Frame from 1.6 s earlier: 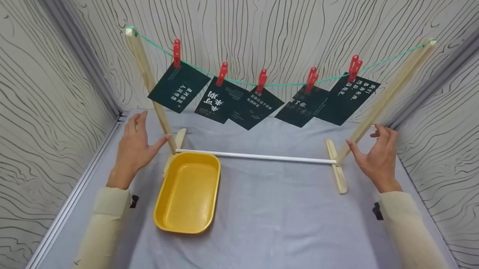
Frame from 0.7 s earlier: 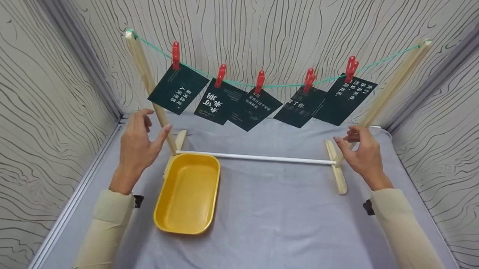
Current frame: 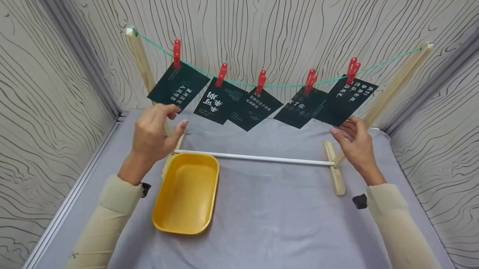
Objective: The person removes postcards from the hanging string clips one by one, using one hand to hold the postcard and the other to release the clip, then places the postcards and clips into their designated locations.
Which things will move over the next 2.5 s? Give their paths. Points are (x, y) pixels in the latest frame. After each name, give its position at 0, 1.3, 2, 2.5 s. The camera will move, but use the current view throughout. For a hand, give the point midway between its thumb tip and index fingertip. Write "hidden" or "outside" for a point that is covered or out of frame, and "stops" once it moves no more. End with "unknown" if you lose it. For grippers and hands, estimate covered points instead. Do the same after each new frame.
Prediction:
left hand: (189, 122) (254, 109) (287, 91) (321, 79)
right hand: (343, 130) (345, 118) (346, 119) (348, 120)

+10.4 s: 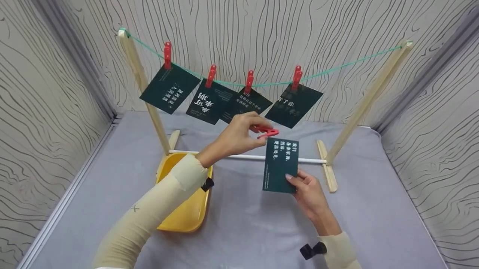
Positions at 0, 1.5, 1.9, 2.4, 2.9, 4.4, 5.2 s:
dark green postcard: (281, 165) (258, 190) (256, 193) (252, 195) stops
red clothespin: (267, 132) (205, 158) (197, 170) stops
left hand: (276, 140) (212, 167) (203, 175) stops
right hand: (290, 177) (267, 203) (265, 205) (260, 206) (256, 207) (265, 206) (264, 206)

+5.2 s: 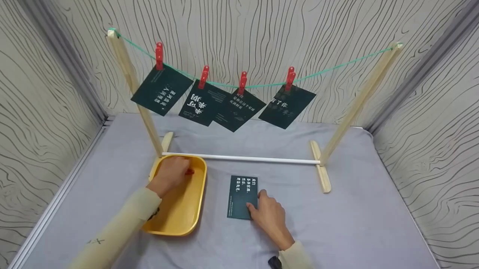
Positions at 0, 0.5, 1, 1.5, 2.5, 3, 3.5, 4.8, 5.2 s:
left hand: (196, 176) (201, 175) (201, 175) (208, 174) (225, 163) (237, 160) (245, 151) (261, 107) (268, 98)
right hand: (259, 207) (259, 208) (259, 208) (261, 202) (267, 190) (271, 178) (278, 168) (294, 138) (292, 133)

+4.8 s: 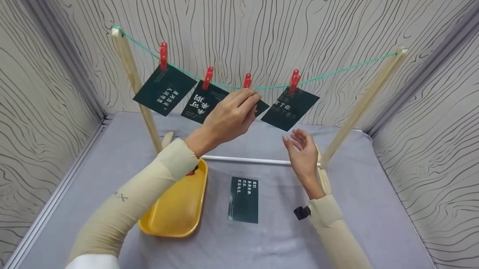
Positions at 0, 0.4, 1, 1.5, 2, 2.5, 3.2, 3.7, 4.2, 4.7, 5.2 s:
dark green postcard: (290, 108) (290, 108) (290, 108) (291, 109) (290, 110) (290, 113) (289, 114) (289, 118) (286, 119) (287, 119) (285, 124)
left hand: (265, 109) (273, 100) (285, 90) (303, 83) (308, 79) (306, 80) (306, 82) (305, 85) (309, 88) (313, 85) (313, 82)
right hand: (296, 140) (294, 136) (294, 129) (292, 126) (291, 124) (288, 127) (288, 129) (288, 132) (287, 132) (288, 133) (286, 138)

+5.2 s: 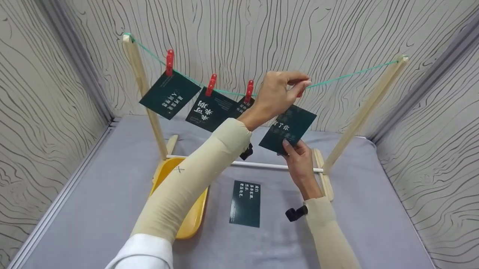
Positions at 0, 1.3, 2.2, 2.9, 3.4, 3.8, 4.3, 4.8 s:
dark green postcard: (287, 130) (279, 148) (268, 162) (261, 173) (259, 177) (256, 182) (248, 196) (246, 201)
red clothespin: (300, 90) (295, 88) (280, 130) (264, 143) (245, 154) (239, 156) (228, 160) (217, 167)
left hand: (315, 88) (307, 91) (295, 138) (277, 153) (256, 165) (251, 165) (239, 169) (226, 176)
right hand: (289, 144) (280, 161) (271, 174) (267, 185) (266, 190) (263, 194) (256, 206) (253, 212)

